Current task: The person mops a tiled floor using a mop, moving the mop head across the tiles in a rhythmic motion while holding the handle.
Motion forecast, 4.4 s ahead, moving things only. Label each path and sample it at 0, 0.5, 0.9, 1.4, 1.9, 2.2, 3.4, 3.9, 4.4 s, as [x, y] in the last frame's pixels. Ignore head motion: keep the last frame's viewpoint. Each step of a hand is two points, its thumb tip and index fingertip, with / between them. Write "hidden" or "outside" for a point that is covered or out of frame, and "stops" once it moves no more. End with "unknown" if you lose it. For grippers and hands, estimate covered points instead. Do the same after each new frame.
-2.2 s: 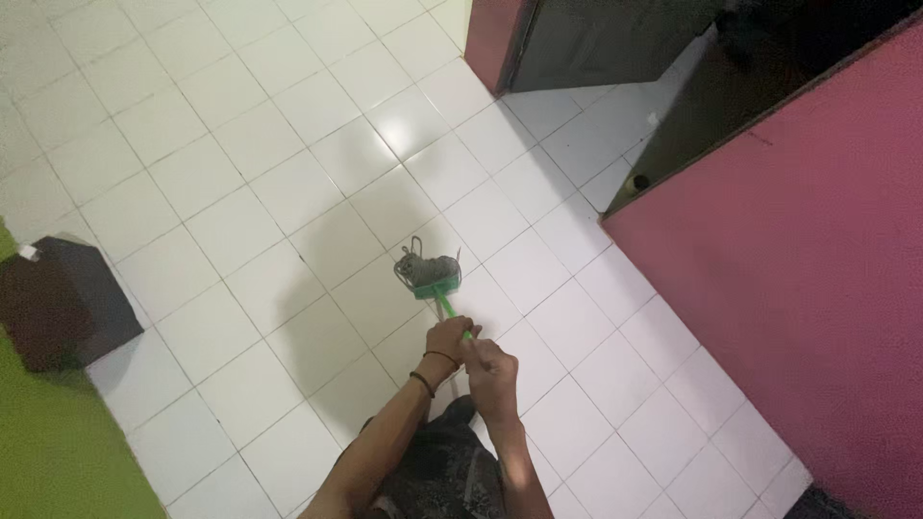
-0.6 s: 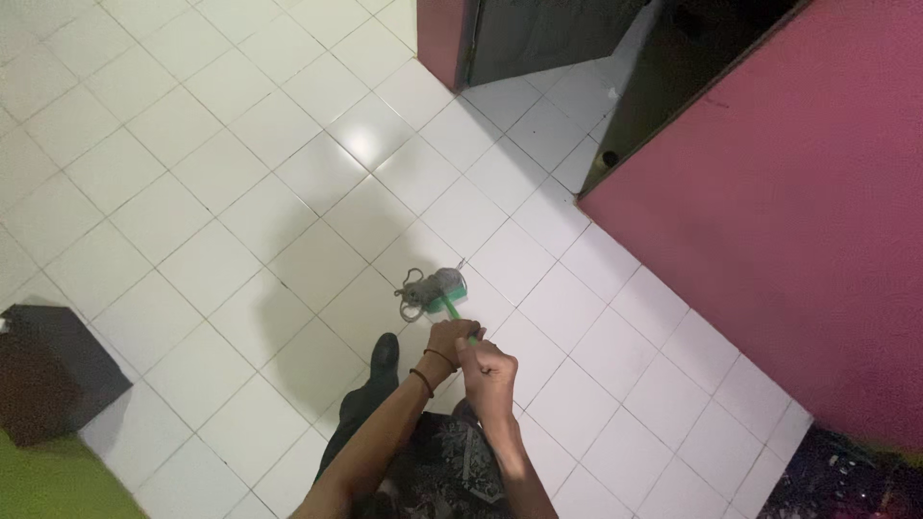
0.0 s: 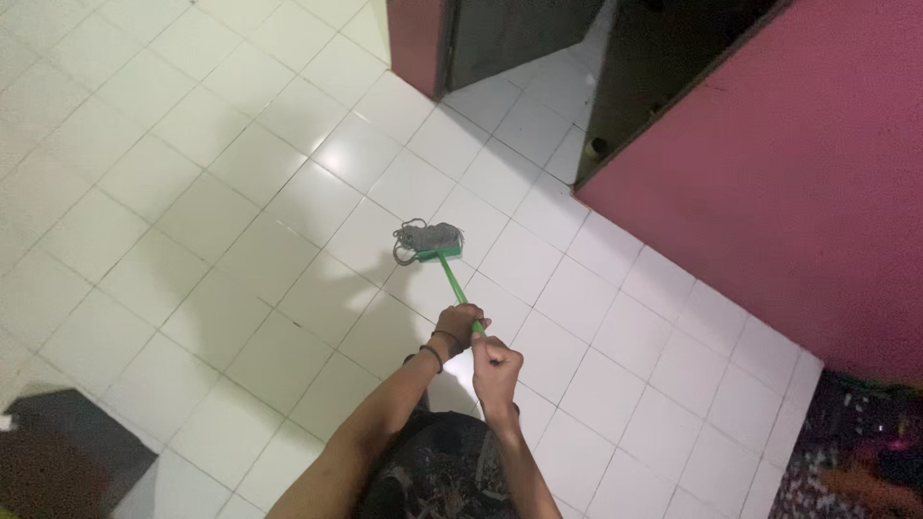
green-handled string mop: [440, 255] [490, 293] [556, 348] [533, 328] [551, 289] [540, 320] [538, 245] [544, 263] [581, 213]
left hand: [488, 321]/[476, 328] [538, 369]/[524, 373] [579, 411]/[563, 408] [560, 417]/[551, 412] [558, 353]/[542, 356] [560, 380]/[544, 382] [536, 334]/[518, 329] [551, 323]/[531, 330] [551, 298]/[558, 283]
right hand: [478, 338]/[484, 366] [526, 368]/[521, 409] [563, 400]/[559, 436] [577, 438]/[579, 469] [559, 367]/[561, 397] [562, 391]/[565, 425] [526, 323]/[520, 350] [545, 321]/[542, 355] [569, 292]/[566, 311]

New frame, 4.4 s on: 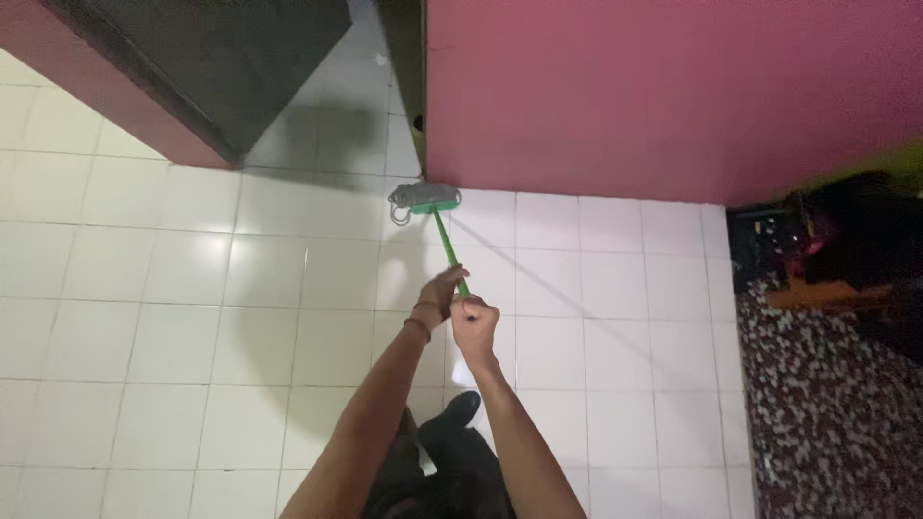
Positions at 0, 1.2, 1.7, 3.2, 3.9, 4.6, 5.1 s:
green-handled string mop: [434, 211] [429, 228] [429, 239] [415, 271] [401, 302] [398, 279] [389, 360]
left hand: [462, 295]/[461, 276] [468, 314]/[470, 304] [471, 333]/[468, 311] [483, 347]/[480, 329] [448, 363]/[451, 354] [458, 365]/[452, 356] [466, 395]/[468, 386]
right hand: [457, 299]/[465, 317] [447, 313]/[456, 336] [464, 341]/[470, 361] [493, 340]/[500, 372] [441, 370]/[448, 398] [445, 380]/[452, 410] [454, 373]/[462, 414]

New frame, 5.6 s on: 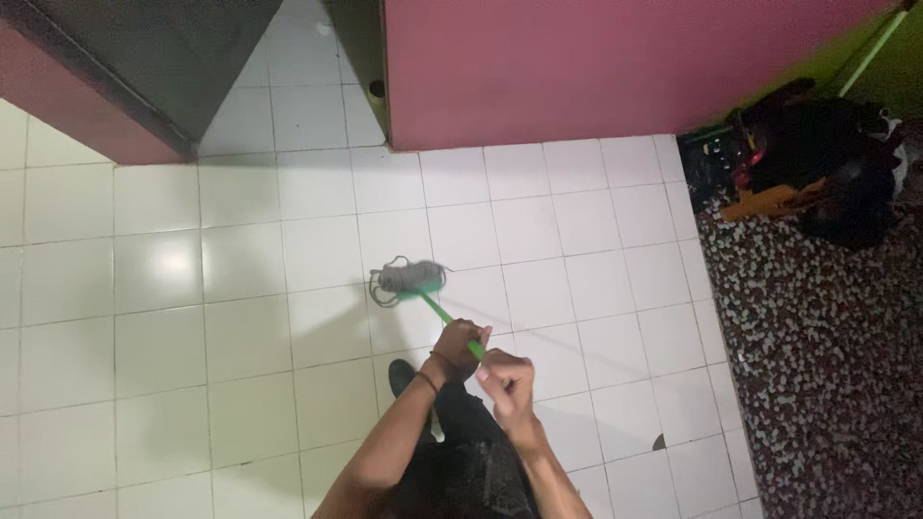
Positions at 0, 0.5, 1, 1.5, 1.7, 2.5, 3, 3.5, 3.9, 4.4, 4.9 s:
green-handled string mop: [421, 291] [410, 240] [427, 342] [435, 277] [430, 237] [498, 340] [489, 277] [483, 255] [511, 329] [495, 272] [489, 250]
left hand: [490, 329]/[475, 347] [477, 320]/[458, 328] [497, 359]/[484, 364] [493, 333]/[475, 347] [485, 320]/[468, 327] [550, 349]/[539, 351] [544, 331]/[529, 340] [541, 320]/[524, 328] [570, 352]/[554, 353] [544, 330]/[529, 340] [552, 317]/[523, 326]
right hand: [481, 367]/[496, 389] [462, 346]/[474, 372] [488, 339]/[495, 371] [482, 366]/[493, 390] [471, 352]/[486, 376] [572, 326]/[572, 359] [564, 346]/[574, 368] [558, 342]/[571, 367] [604, 345]/[610, 371] [565, 362]/[574, 381] [556, 346]/[570, 366]

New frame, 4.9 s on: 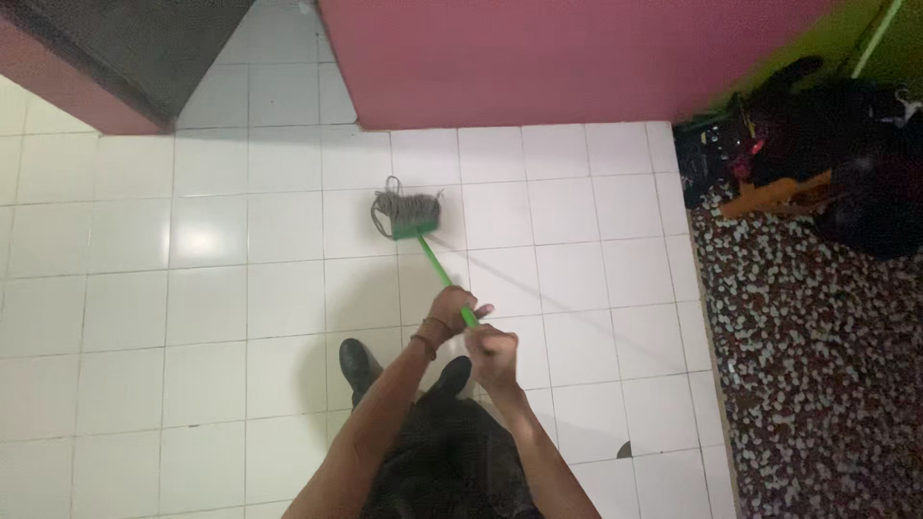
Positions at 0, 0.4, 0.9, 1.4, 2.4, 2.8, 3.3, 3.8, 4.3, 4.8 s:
green-handled string mop: [417, 231] [429, 305] [430, 254] [427, 230] [428, 285] [434, 238] [502, 288] [533, 275] [475, 218] [511, 276]
left hand: [492, 306]/[465, 314] [511, 333]/[501, 334] [506, 319]/[488, 330] [496, 317]/[470, 320] [488, 354]/[469, 366] [490, 328]/[472, 330] [581, 346]/[552, 354] [579, 332]/[565, 344] [532, 299]/[517, 306] [567, 316]/[549, 325]
right hand: [468, 331]/[481, 353] [510, 336]/[511, 358] [492, 349]/[505, 370] [474, 333]/[483, 362] [456, 382]/[462, 414] [468, 347]/[474, 377] [581, 358]/[592, 389] [594, 360]/[603, 383] [542, 316]/[554, 336] [563, 306]/[577, 336]

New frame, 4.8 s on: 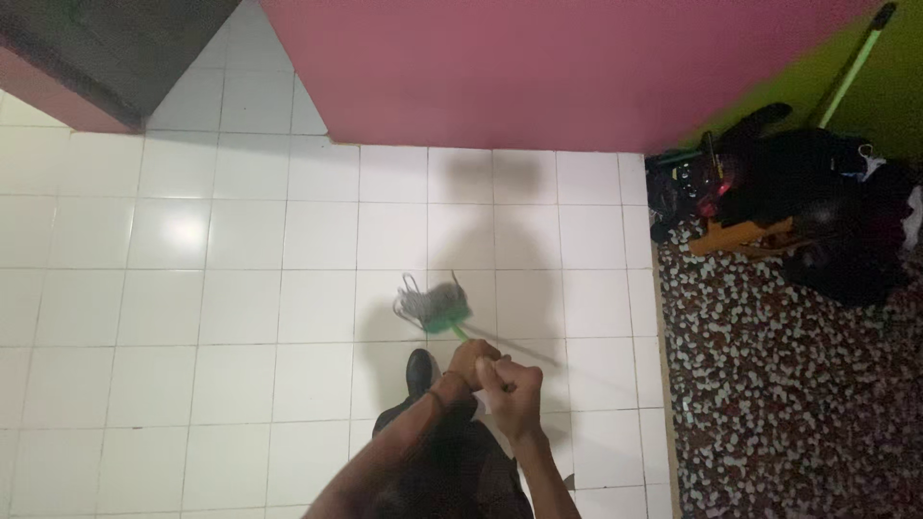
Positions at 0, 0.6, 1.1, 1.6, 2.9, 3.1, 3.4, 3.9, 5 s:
green-handled string mop: [448, 320] [447, 265] [467, 247] [538, 308] [469, 221] [486, 256] [515, 318] [512, 270] [592, 322]
left hand: [509, 359]/[493, 366] [498, 334]/[486, 342] [528, 318]/[511, 324] [594, 334]/[576, 345] [536, 302]/[521, 304] [556, 315]/[537, 319] [572, 347]/[563, 343] [566, 335]/[553, 343] [641, 345]/[622, 356]
right hand: [483, 364]/[496, 396] [489, 356]/[488, 369] [534, 338]/[553, 359] [600, 343]/[625, 367] [545, 311]/[558, 331] [561, 313]/[575, 340] [585, 331]/[586, 348] [578, 369]/[589, 388] [668, 355]/[688, 383]

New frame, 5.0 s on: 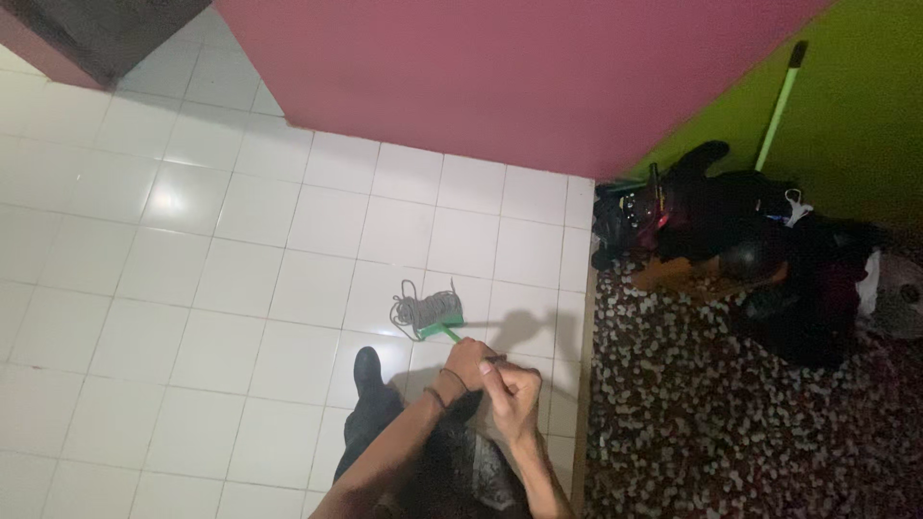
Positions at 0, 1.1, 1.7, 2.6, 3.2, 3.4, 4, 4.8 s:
green-handled string mop: [443, 326] [422, 257] [427, 296] [405, 209] [408, 314] [403, 313] [403, 242] [437, 290]
left hand: [505, 361]/[488, 370] [493, 335]/[479, 335] [492, 340]/[478, 343] [467, 290]/[447, 294] [478, 317]/[470, 325] [475, 320]/[462, 323] [467, 310]/[453, 319] [509, 342]/[496, 342]
right hand: [486, 365]/[503, 398] [488, 341]/[497, 367] [480, 329]/[487, 357] [441, 294]/[450, 318] [463, 282]/[469, 319] [455, 289]/[453, 315] [454, 321]/[460, 345] [498, 329]/[508, 366]

